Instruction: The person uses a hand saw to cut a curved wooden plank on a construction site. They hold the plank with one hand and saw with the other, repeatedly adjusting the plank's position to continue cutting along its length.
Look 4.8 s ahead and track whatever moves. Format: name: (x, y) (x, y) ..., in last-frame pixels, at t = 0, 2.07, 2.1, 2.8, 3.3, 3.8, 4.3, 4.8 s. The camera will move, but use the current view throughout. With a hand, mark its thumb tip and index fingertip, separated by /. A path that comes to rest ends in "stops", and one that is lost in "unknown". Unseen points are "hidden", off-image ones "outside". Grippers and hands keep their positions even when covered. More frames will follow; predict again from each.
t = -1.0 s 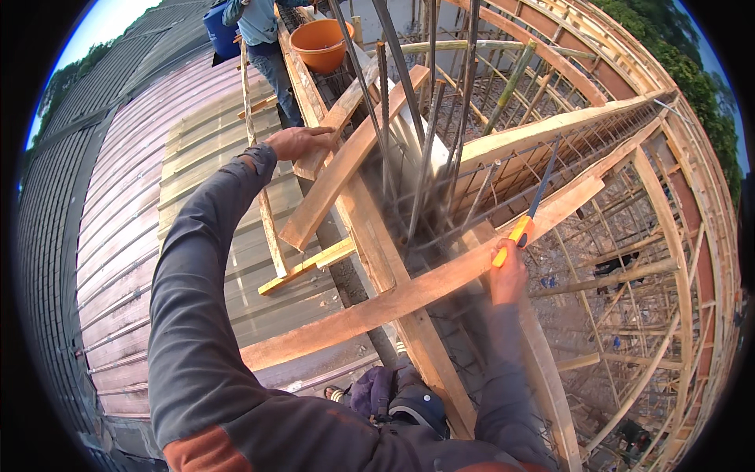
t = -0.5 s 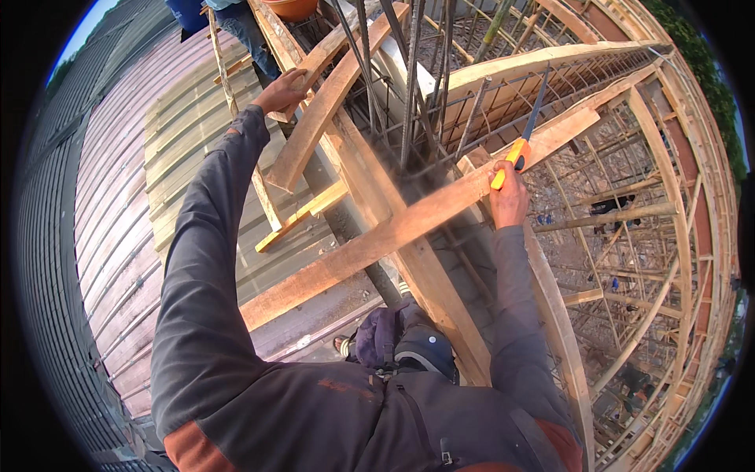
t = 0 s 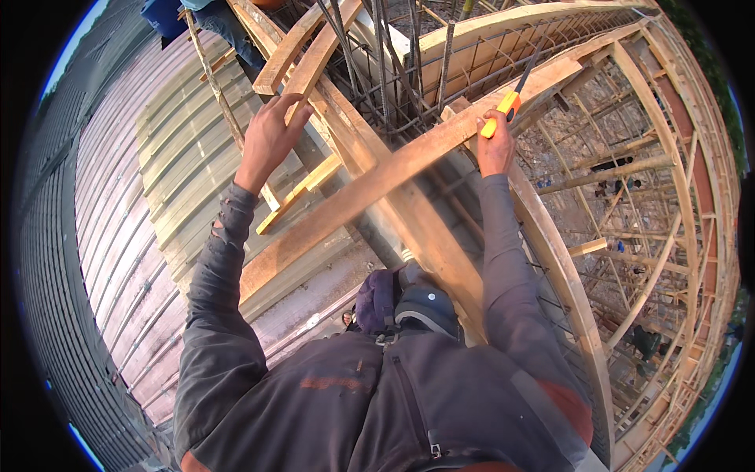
orange-handled hand saw: (513, 98) (168, 292) (170, 292) (199, 302) (180, 318) (179, 260) (217, 213) (190, 169)
long wooden plank: (403, 164) (333, 178) (331, 182) (322, 212) (348, 219) (313, 213) (334, 187) (393, 205)
left hand: (309, 108)/(298, 97) (214, 346)/(215, 326) (214, 346)/(215, 327) (230, 336)/(224, 321) (220, 333)/(206, 329) (217, 286)/(204, 279) (232, 241)/(227, 238) (209, 244)/(199, 217)
right hand: (480, 122)/(489, 116) (337, 209)/(319, 180) (332, 212)/(314, 183) (289, 255)/(273, 226) (305, 280)/(287, 259) (290, 255)/(274, 234) (304, 233)/(292, 205) (337, 247)/(311, 214)

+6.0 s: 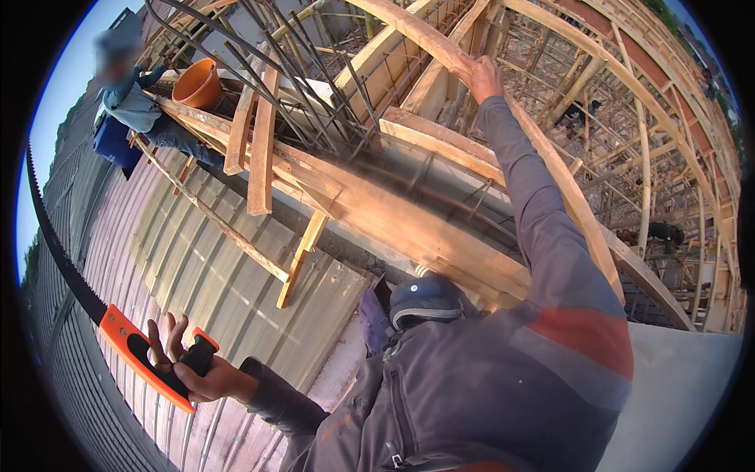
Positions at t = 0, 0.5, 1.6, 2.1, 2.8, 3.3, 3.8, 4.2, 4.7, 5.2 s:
orange-handled hand saw: (111, 321) (251, 186) (482, 165) (493, 170) (488, 174) (489, 169) (491, 176) (510, 143) (492, 175) (486, 178)
long wooden plank: (493, 90) (502, 144) (515, 152) (516, 149) (511, 148) (513, 147) (511, 147) (514, 149) (514, 157) (511, 156)
left hand: (179, 356)/(150, 332) (286, 258)/(273, 228) (465, 202)/(458, 171) (473, 205)/(473, 174) (468, 209)/(466, 184) (471, 204)/(471, 177) (472, 211)/(473, 185) (501, 167)/(495, 148) (481, 198)/(478, 172) (481, 199)/(474, 176)
right hand: (454, 72)/(463, 54) (455, 115)/(467, 98) (530, 179)/(546, 158) (511, 152)/(519, 137) (513, 164)/(523, 143) (511, 161)/(520, 139) (509, 162)/(519, 139) (509, 160)/(521, 136) (541, 156)/(540, 170) (545, 159)/(544, 176)

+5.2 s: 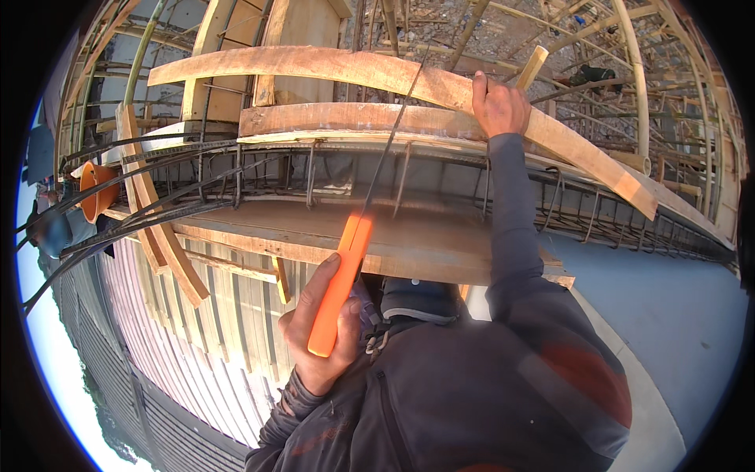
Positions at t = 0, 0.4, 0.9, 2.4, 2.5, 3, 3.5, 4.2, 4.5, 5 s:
orange-handled hand saw: (362, 217) (384, 127) (401, 114) (383, 157) (361, 210) (356, 216) (356, 214) (401, 89) (353, 219) (372, 210)
long wooden plank: (425, 83) (416, 75) (426, 78) (428, 82) (430, 86) (430, 88) (426, 98) (420, 97) (433, 97) (432, 95)
left hand: (362, 266)/(343, 224) (378, 176)/(366, 145) (391, 161)/(377, 132) (377, 210)/(358, 172) (364, 252)/(345, 211) (351, 263)/(337, 218) (355, 258)/(340, 218) (403, 127)/(384, 102) (347, 282)/(330, 235) (365, 268)/(349, 222)
right hand: (478, 73)/(485, 91) (475, 69)/(483, 90) (473, 70)/(482, 88) (476, 74)/(478, 88) (477, 77)/(479, 90) (479, 78)/(480, 93) (476, 87)/(475, 96) (472, 83)/(472, 87) (478, 88)/(477, 92) (479, 87)/(479, 93)

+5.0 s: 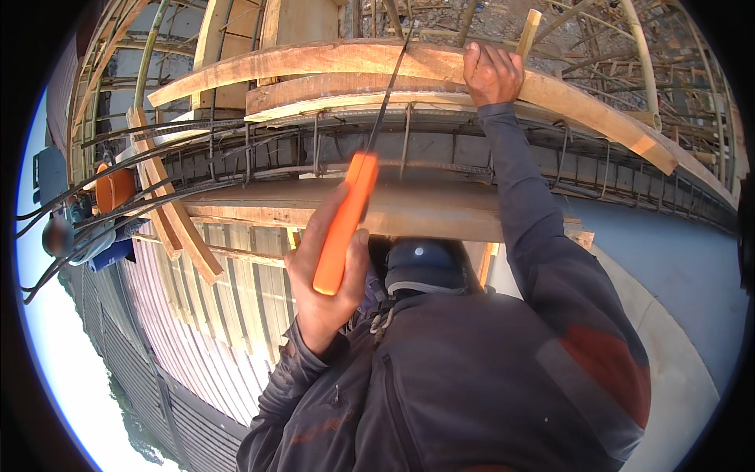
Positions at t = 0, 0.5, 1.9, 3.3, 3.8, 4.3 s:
orange-handled hand saw: (366, 158) (395, 40) (364, 165) (373, 198) (370, 182) (377, 144)
long wooden plank: (425, 60) (421, 58) (407, 68) stops
left hand: (363, 218)/(344, 173) (404, 58)/(386, 47) (360, 222)/(343, 182) (381, 251)/(363, 210) (379, 231)/(361, 193) (387, 187)/(367, 151)
right hand: (469, 46)/(471, 53) (442, 34)/(456, 49) (443, 49)/(450, 59) (446, 32)/(452, 44) (446, 33)/(451, 46) (447, 30)/(457, 53)

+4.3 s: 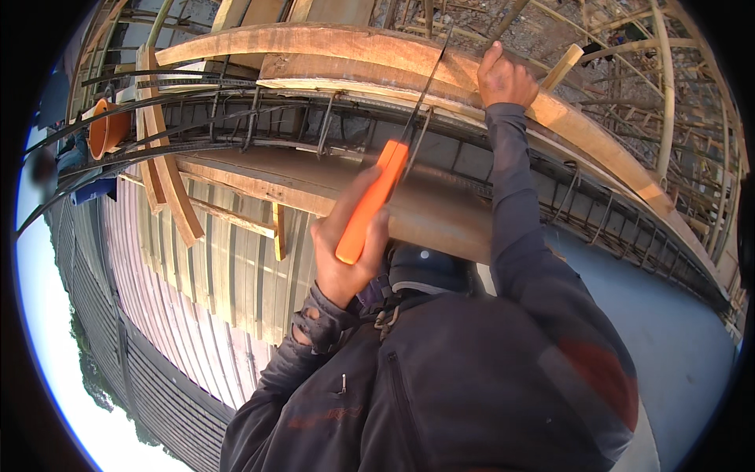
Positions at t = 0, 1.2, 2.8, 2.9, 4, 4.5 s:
orange-handled hand saw: (399, 146) (425, 92) (423, 107) (430, 78) (428, 85) (424, 105)
long wooden plank: (446, 66) (480, 80) (452, 67) stops
left hand: (398, 192)/(386, 151) (404, 138)/(395, 111) (400, 186)/(385, 151) (406, 152)/(390, 121) (424, 124)/(413, 100) (416, 160)/(402, 131)
right hand: (494, 47)/(495, 71) (482, 43)/(480, 64) (485, 43)/(490, 65) stops

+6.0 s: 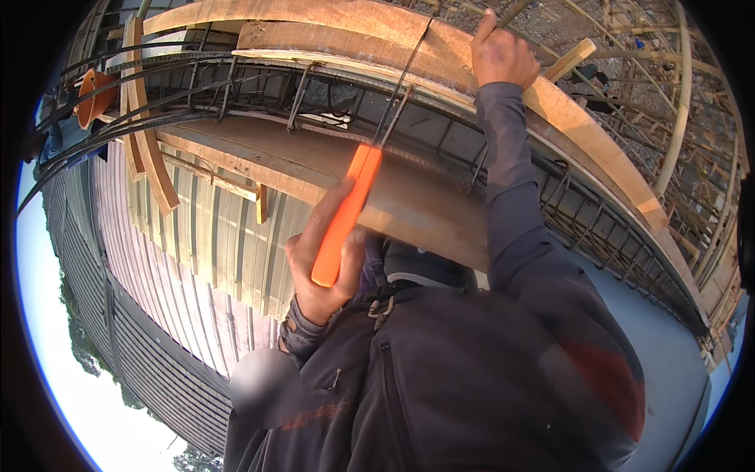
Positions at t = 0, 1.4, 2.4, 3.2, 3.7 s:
orange-handled hand saw: (372, 150) (416, 36) (368, 173) (393, 85) (391, 104)
left hand: (357, 230)/(345, 184) (409, 71)/(397, 45) (354, 244)/(342, 197) (382, 144)/(368, 110) (377, 175)/(366, 138)
right hand: (487, 15)/(490, 42) (438, 31)/(466, 19) (430, 70)/(462, 36) (427, 66)/(455, 26) (445, 48)/(454, 36)

